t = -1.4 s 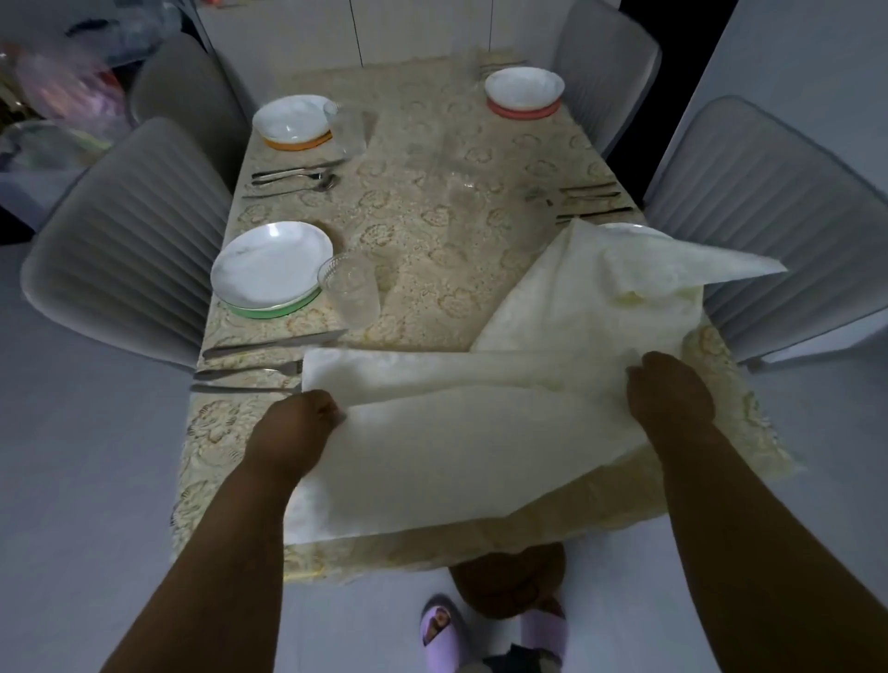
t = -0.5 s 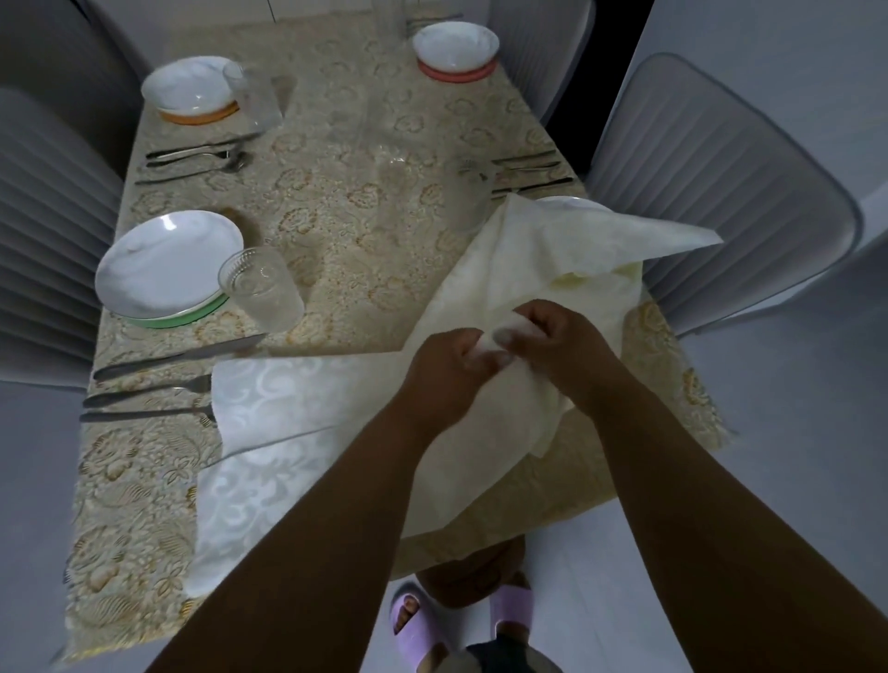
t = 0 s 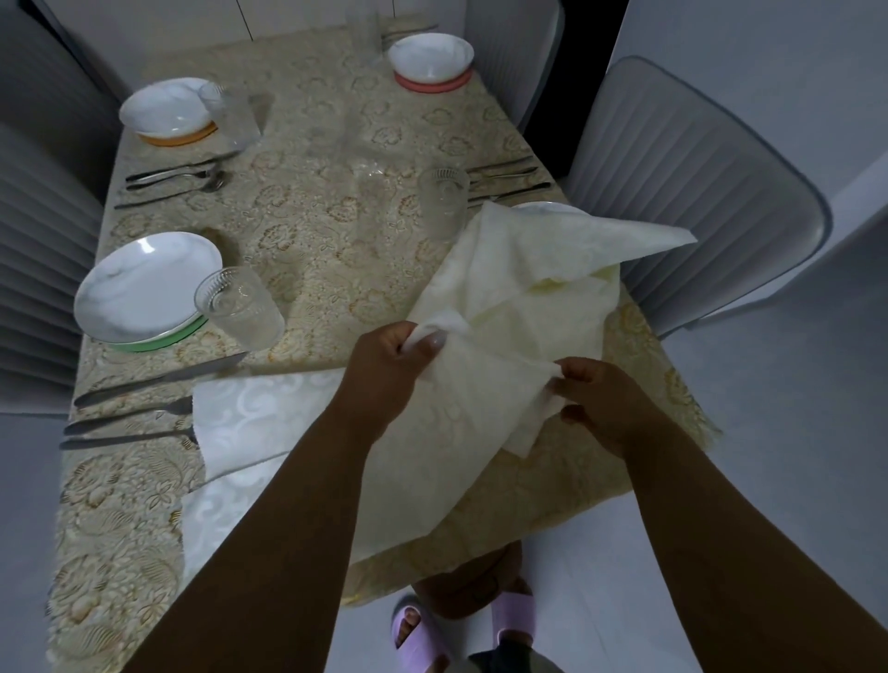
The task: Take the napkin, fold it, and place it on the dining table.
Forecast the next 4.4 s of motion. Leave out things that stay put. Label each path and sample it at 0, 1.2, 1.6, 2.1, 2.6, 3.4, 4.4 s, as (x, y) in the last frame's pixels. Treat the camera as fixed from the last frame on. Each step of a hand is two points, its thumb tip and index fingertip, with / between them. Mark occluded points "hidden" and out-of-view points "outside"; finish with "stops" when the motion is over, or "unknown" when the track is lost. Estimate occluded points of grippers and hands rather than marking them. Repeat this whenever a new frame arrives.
white patterned cloth napkin: (402, 451) (433, 470) (433, 472) (432, 469) (431, 441) (427, 436) (444, 451)
left hand: (442, 333)/(433, 359) (341, 408)/(331, 395) (360, 463)/(343, 458) (354, 367)/(349, 344) (320, 391)/(300, 341) (309, 456)/(293, 455) (322, 380)/(315, 376)
right hand: (548, 380)/(537, 380) (513, 403)/(529, 378) (521, 445)/(526, 422) (495, 360)/(497, 343) (514, 313)/(515, 281) (530, 409)/(541, 397) (512, 328)/(520, 327)

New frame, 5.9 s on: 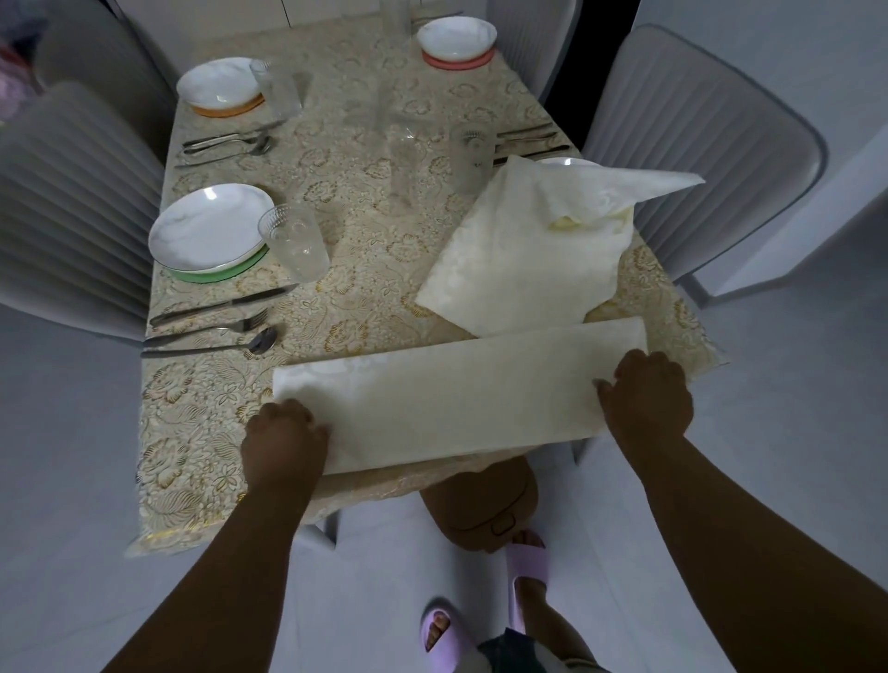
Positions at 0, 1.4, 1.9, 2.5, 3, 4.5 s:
white patterned cloth napkin: (465, 395) (401, 393) (420, 379) (481, 352) (495, 349) (453, 280)
left hand: (322, 428)/(301, 427) (227, 438)/(208, 451) (275, 378)/(268, 384) (446, 359)/(441, 336) (471, 393)/(463, 356) (442, 248)/(435, 245)
right hand: (598, 376)/(626, 372) (415, 379)/(440, 333) (345, 384)/(359, 369) (515, 346)/(533, 342) (554, 344)/(576, 347) (490, 266)/(499, 257)

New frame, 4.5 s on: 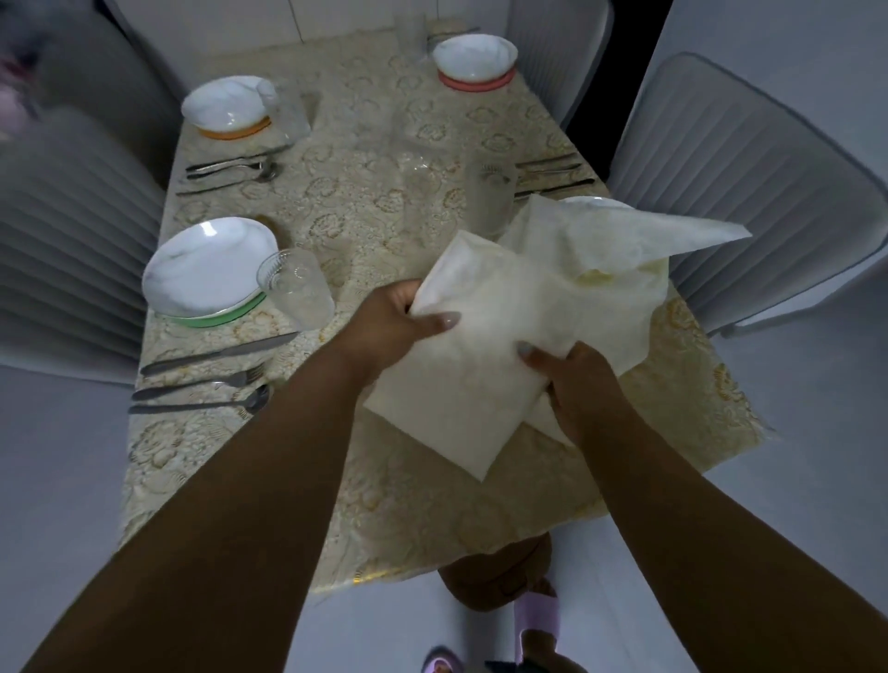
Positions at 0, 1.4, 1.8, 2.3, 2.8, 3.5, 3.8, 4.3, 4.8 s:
white patterned cloth napkin: (469, 354) (401, 443) (401, 434) (399, 434) (397, 428) (395, 407) (402, 405) (394, 408) (388, 427)
left hand: (458, 319)/(449, 312) (354, 480)/(335, 508) (413, 505)/(409, 464) (404, 510)/(389, 453) (357, 504)/(362, 441) (339, 400)/(321, 391) (391, 416)/(385, 380) (378, 409)/(364, 377) (363, 423)/(336, 422)
right hand: (512, 342)/(521, 328) (453, 438)/(476, 466) (453, 437)/(476, 448) (430, 514)/(433, 441) (448, 456)/(432, 432) (431, 374)/(445, 386) (411, 377)/(414, 355) (396, 405)/(410, 380) (386, 419)/(401, 391)

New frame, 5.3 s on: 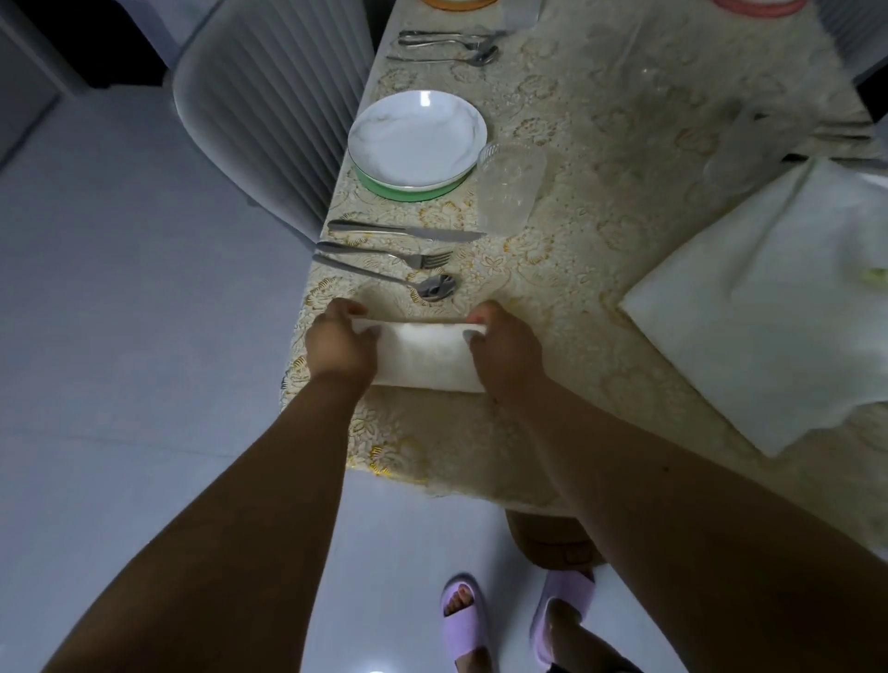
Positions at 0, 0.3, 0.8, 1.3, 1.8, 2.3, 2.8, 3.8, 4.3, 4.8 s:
white patterned cloth napkin: (788, 291) (788, 291) (788, 291) (788, 291) (788, 291) (781, 292) (793, 308) (764, 232) (634, 235) (674, 175)
left hand: (369, 325)/(360, 309) (384, 337)/(388, 312) (398, 340)/(378, 298) (414, 323)/(393, 277) (694, 281)/(656, 238) outside/(846, 243) outside outside outside/(552, 3) outside
right hand: (468, 329)/(472, 322) (467, 351)/(452, 332) (437, 369)/(463, 315) (450, 368)/(472, 305) (760, 276)/(772, 271) outside outside (857, 170)/(809, 188) (868, 210)/(840, 213) (825, 131)/(843, 94)

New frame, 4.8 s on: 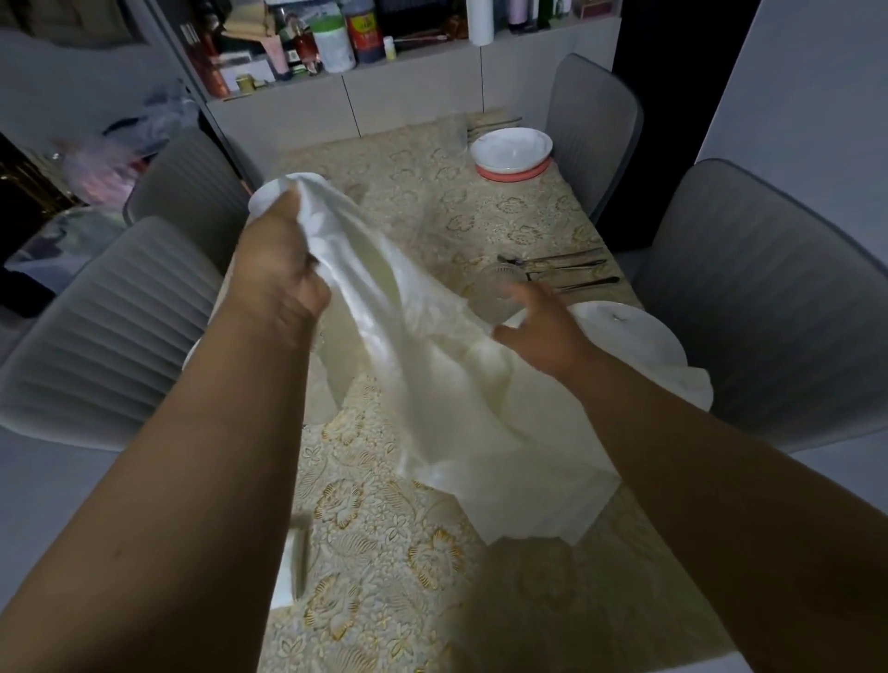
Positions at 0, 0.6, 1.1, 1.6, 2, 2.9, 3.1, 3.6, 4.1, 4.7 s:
white patterned cloth napkin: (423, 354) (378, 306) (431, 336) (460, 409) (494, 430) (488, 499) (490, 490) (490, 489) (472, 489) (475, 492)
left hand: (300, 188)/(329, 188) (318, 269)/(304, 293) (407, 401)/(402, 389) (469, 584)/(479, 570) (342, 654)/(356, 628) outside (303, 624)/(302, 643) (318, 545)/(310, 551) (437, 542)/(424, 511) (433, 496)/(423, 498)
right hand: (484, 322)/(499, 285) (431, 161)/(404, 169) (514, 307)/(527, 283) (588, 437)/(601, 431) (672, 487)/(681, 490) (762, 603)/(750, 568) (696, 554)/(698, 530) (666, 480)/(683, 484) (482, 453)/(488, 434) (505, 421)/(509, 403)

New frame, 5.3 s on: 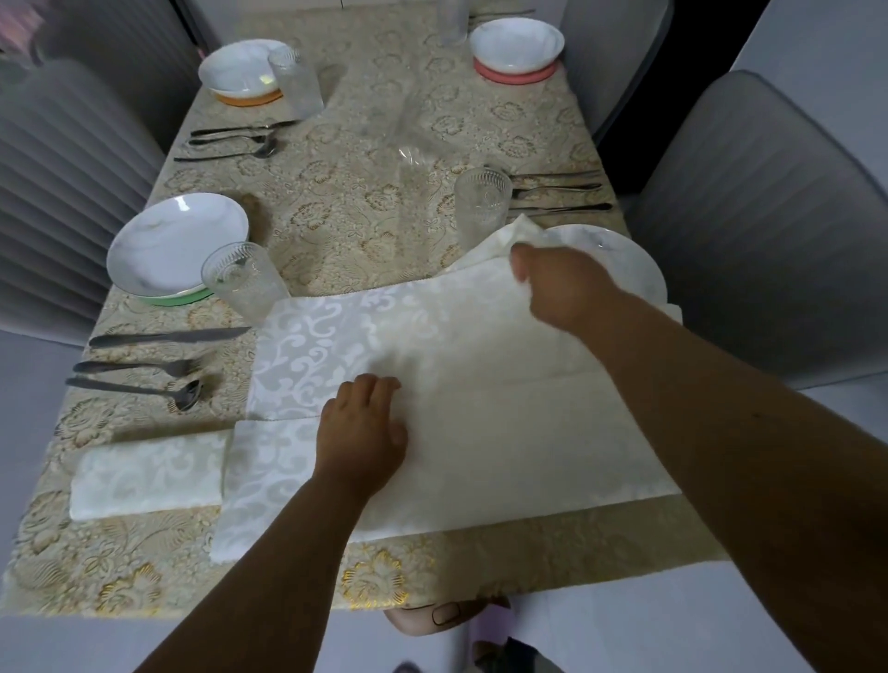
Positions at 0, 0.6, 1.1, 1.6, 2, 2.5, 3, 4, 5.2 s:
white patterned cloth napkin: (451, 402) (458, 403) (469, 426) (445, 455) (442, 468) (444, 469) (444, 468) (502, 480) (527, 450)
left hand: (391, 431)/(388, 395) (372, 343)/(366, 294) (332, 339)/(335, 345) (296, 521)/(315, 516) (293, 544)/(325, 517) (273, 537)/(207, 564) (266, 504)/(235, 525) (494, 448)/(484, 472) (494, 530)/(486, 509)
right hand: (537, 287)/(517, 267) (575, 273)/(577, 273) (601, 311)/(602, 316) (637, 431)/(631, 433) (654, 478)/(642, 479) (611, 457)/(680, 445) (460, 479)/(499, 423) (557, 377)/(483, 424) (596, 397)/(599, 415)

